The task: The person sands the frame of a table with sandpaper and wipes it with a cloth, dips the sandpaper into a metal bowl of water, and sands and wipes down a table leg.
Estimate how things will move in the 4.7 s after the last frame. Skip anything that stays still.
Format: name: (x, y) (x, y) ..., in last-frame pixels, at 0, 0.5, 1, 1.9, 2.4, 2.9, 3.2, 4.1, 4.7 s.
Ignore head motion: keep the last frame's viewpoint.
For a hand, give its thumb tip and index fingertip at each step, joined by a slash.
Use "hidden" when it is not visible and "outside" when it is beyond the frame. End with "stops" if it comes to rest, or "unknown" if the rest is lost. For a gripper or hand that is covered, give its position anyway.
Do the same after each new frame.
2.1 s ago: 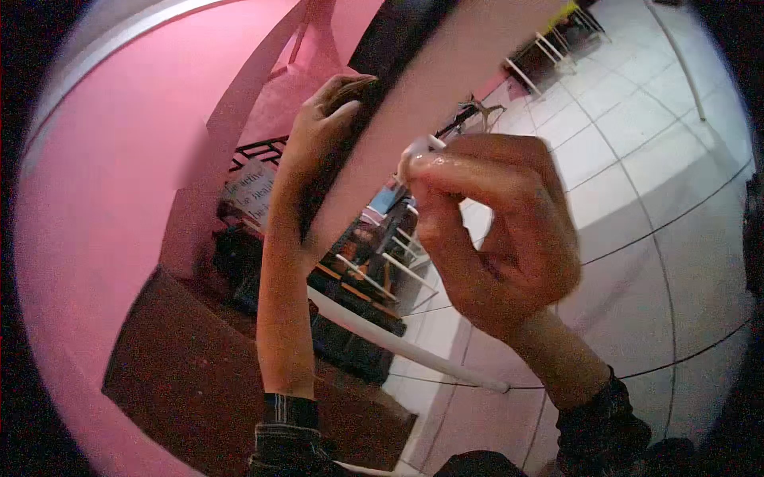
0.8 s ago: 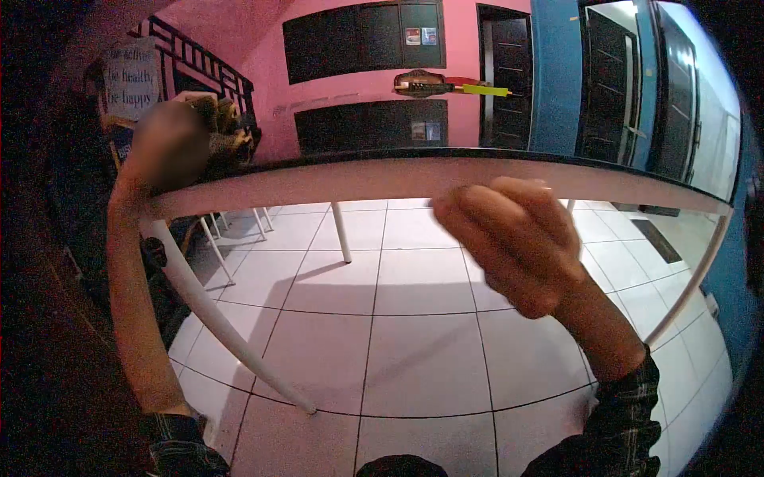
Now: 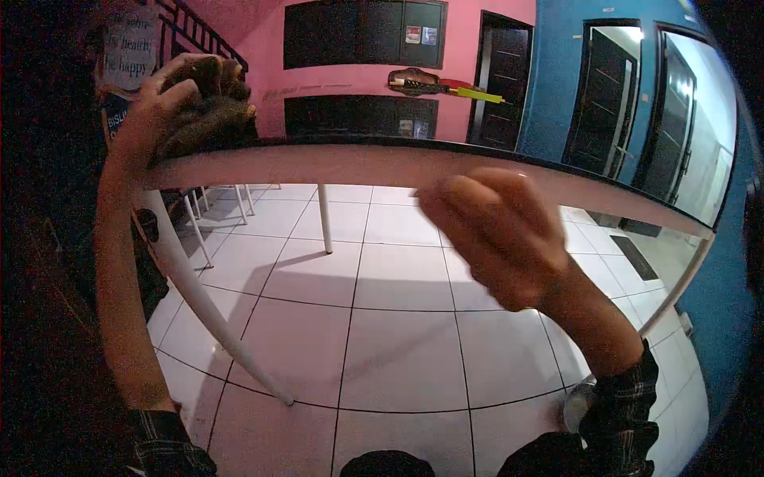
brown cloth with yellow trim: (212, 113) (169, 127) (102, 245) (223, 291) (224, 286) (214, 286) (214, 294) stops
small piece of sandpaper: (419, 193) (441, 197) (389, 202) (387, 210) (497, 212) (490, 199) (245, 201) (211, 209) (261, 204)
left hand: (194, 88)/(215, 66) (128, 107)/(136, 72) (78, 255)/(73, 237) (160, 272)/(166, 259) (166, 276)/(179, 257) (195, 283)/(172, 254) (197, 284)/(182, 255) (200, 286)/(184, 265) (201, 284)/(188, 260)
right hand: (447, 228)/(430, 206) (467, 218)/(448, 210) (417, 252)/(404, 226) (425, 255)/(398, 224) (521, 254)/(493, 220) (503, 235)/(492, 209) (292, 235)/(271, 215) (240, 236)/(222, 220) (289, 235)/(274, 220)

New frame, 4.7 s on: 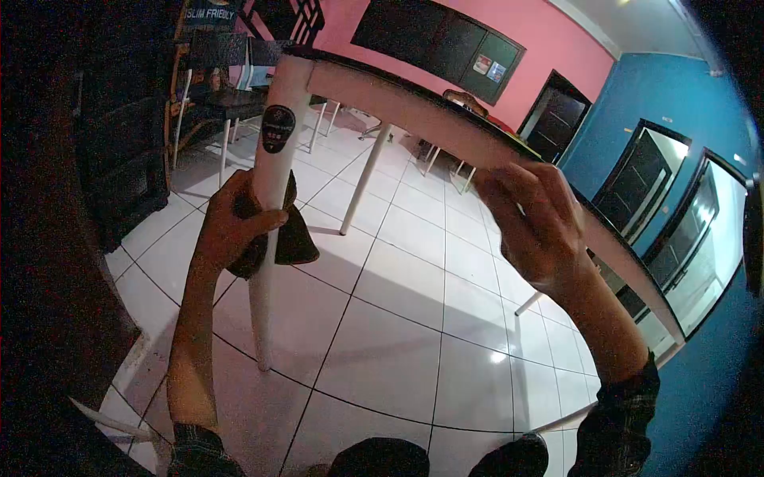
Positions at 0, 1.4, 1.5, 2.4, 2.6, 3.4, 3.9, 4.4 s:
brown cloth with yellow trim: (286, 236) (280, 240) (282, 241) (282, 242) (283, 242) (279, 242) (422, 54) (552, 141)
small piece of sandpaper: (476, 175) (359, 116) (335, 108) (520, 199) (457, 162) (556, 268) (565, 276) (588, 261)
left hand: (284, 215)/(270, 181) (285, 219)/(269, 187) (286, 220)/(270, 188) (285, 220)/(269, 185) (284, 216)/(269, 183) (245, 206)/(230, 178) (532, 26)/outside (559, 144)/(545, 140)
right hand: (487, 214)/(491, 195) (382, 157)/(383, 144) (352, 149)/(358, 136) (522, 220)/(516, 200) (475, 206)/(470, 177) (552, 278)/(559, 273) (561, 284)/(570, 274) (585, 269)/(588, 259)

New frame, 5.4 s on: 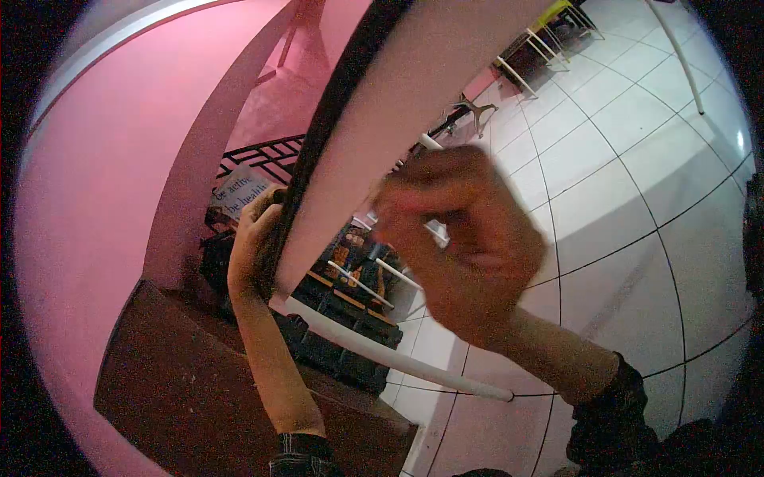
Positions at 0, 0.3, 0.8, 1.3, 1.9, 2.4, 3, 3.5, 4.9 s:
brown cloth with yellow trim: (270, 244) (273, 238) (289, 214) (299, 203) (262, 212) (339, 194) (395, 126) (285, 295) (468, 319)
small piece of sandpaper: (376, 200) (416, 191) (383, 182) (452, 60) (511, 132) hidden hidden (653, 182) (384, 246)
left hand: (281, 208)/(296, 201) (284, 210)/(297, 200) (284, 209)/(295, 199) (291, 197)/(301, 189) (241, 193)/(245, 182) (426, 192)/(352, 195) (522, 135)/(483, 75) (313, 293)/(295, 293) (500, 313)/(497, 306)
right hand: (379, 216)/(387, 204) (436, 203)/(446, 185) (422, 200)/(380, 176) (496, 94)/(438, 45) (526, 146)/(533, 128) unknown

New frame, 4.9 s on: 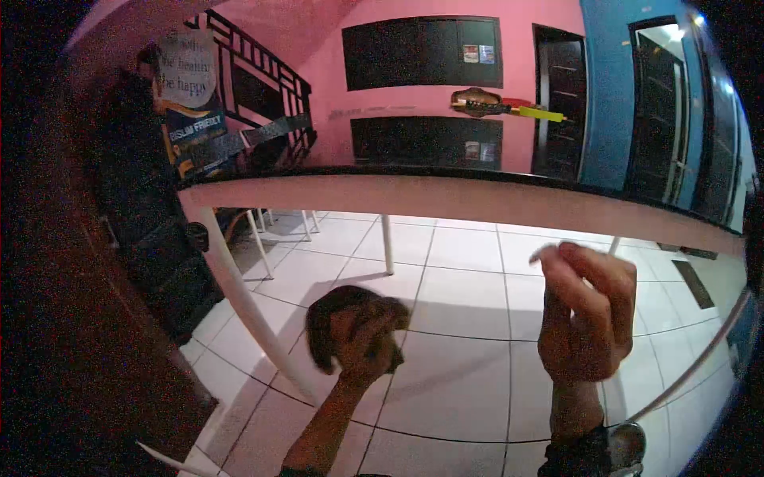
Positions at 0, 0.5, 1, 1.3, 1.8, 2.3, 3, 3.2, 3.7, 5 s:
brown cloth with yellow trim: (349, 322) (356, 340) (328, 340) (339, 341) (279, 317) (224, 301) (481, 244) (576, 248) (654, 275) (337, 108)
small piece of sandpaper: (538, 254) (510, 228) (482, 234) (504, 237) (474, 195) (449, 230) (633, 293) (652, 298) (662, 307) (575, 251)
left hand: (381, 331)/(382, 324) (352, 335)/(347, 328) (321, 330)/(314, 322) (331, 334)/(326, 328) (272, 308)/(257, 299) (210, 298)/(196, 290) (498, 229)/(501, 215) (600, 259)/(621, 237) (687, 279)/(707, 273) (394, 28)/(397, 10)
right hand: (547, 266)/(549, 264) (527, 275)/(506, 232) (529, 298)/(493, 238) (529, 248)/(512, 237) (484, 211)/(460, 193) (477, 238)/(456, 232) (642, 298)/(642, 294) (658, 304)/(663, 302) (663, 312)/(666, 309) (576, 256)/(579, 246)

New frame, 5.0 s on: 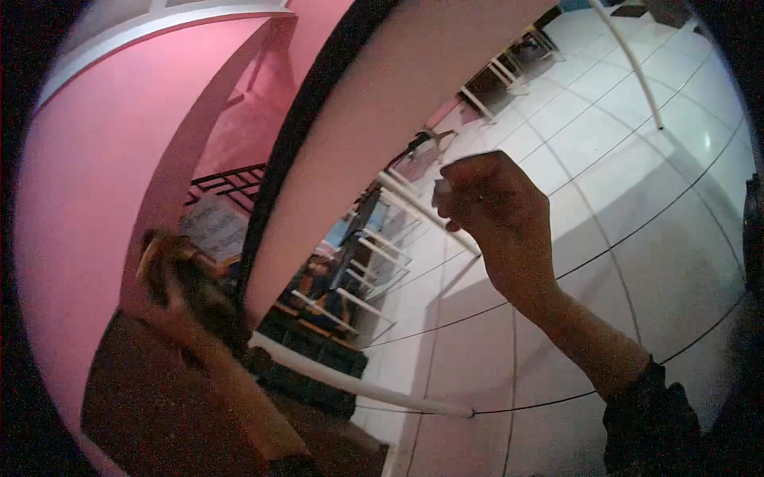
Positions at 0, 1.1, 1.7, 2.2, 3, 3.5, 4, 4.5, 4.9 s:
brown cloth with yellow trim: (193, 292) (224, 298) (223, 294) (223, 304) (223, 305) (223, 307) (224, 309) (221, 298) (222, 308)
small piece of sandpaper: (442, 191) (290, 277) (284, 285) (279, 292) (277, 293) (281, 283) (275, 294) (277, 283) (283, 282)
left hand: (174, 244)/(170, 229) (241, 237)/(251, 223) (236, 238)/(246, 221) (239, 246)/(243, 229) (234, 245)/(241, 238) (238, 248)/(245, 242) (229, 242)/(239, 228) (236, 239)/(245, 223) (239, 241)/(246, 233)
right hand: (446, 196)/(447, 178) (296, 287)/(298, 278) (291, 300)/(295, 297) (290, 303)/(290, 300) (285, 304)/(287, 298) (290, 297)/(291, 293) (282, 307)/(282, 304) (287, 307)/(285, 296) (291, 294)/(293, 288)

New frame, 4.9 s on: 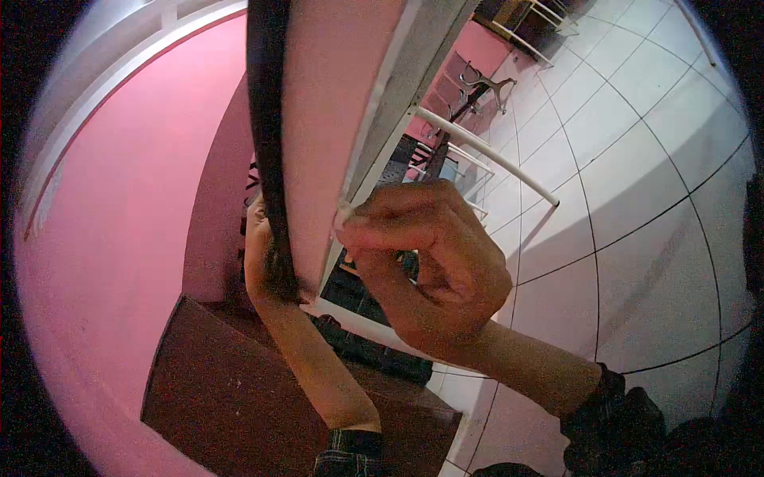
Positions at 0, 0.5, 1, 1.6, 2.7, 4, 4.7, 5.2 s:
small piece of sandpaper: (343, 219) (335, 245) (334, 244) (337, 240) (330, 263) (327, 259) (325, 267) (329, 261)
left hand: (293, 196)/(301, 186) (279, 213)/(279, 198) (271, 210)/(276, 195) (280, 211)/(277, 195) unknown
right hand: (356, 237)/(358, 226) (345, 260)/(345, 252) (345, 263)/(345, 256) (349, 251)/(350, 242) (339, 271)/(341, 266) (339, 276)/(337, 269) (335, 278)/(336, 271) (343, 271)/(342, 264)

